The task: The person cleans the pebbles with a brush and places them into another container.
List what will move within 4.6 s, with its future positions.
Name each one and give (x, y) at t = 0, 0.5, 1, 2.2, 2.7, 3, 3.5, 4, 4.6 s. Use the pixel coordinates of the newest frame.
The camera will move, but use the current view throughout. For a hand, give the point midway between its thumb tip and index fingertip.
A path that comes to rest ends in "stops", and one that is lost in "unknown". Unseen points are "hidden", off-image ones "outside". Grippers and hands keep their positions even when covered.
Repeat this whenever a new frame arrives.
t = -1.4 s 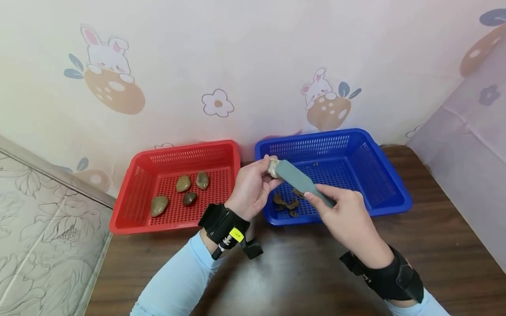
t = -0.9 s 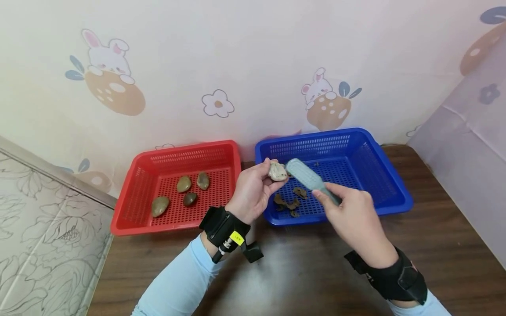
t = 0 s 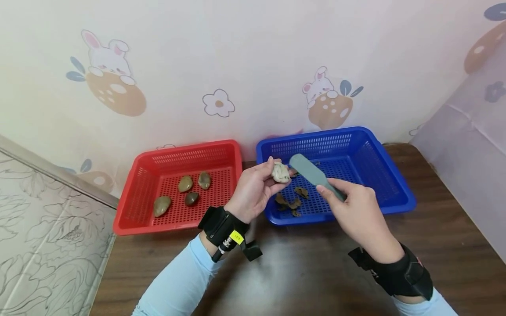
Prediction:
pale speckled pebble: (281, 173) (280, 177) (260, 162) (221, 170) (223, 175) (223, 178) (224, 179) (224, 179) hidden
gray-green scrub brush: (315, 176) (305, 176) (318, 166) (312, 173) (313, 172) (312, 172) (318, 165) (325, 160) (330, 162)
left hand: (286, 160) (289, 160) (267, 149) (233, 165) (234, 172) (231, 175) (232, 168) (236, 142) (261, 175)
right hand: (327, 184) (321, 183) (330, 174) (324, 182) (324, 182) (323, 181) (331, 170) (340, 163) (347, 169)

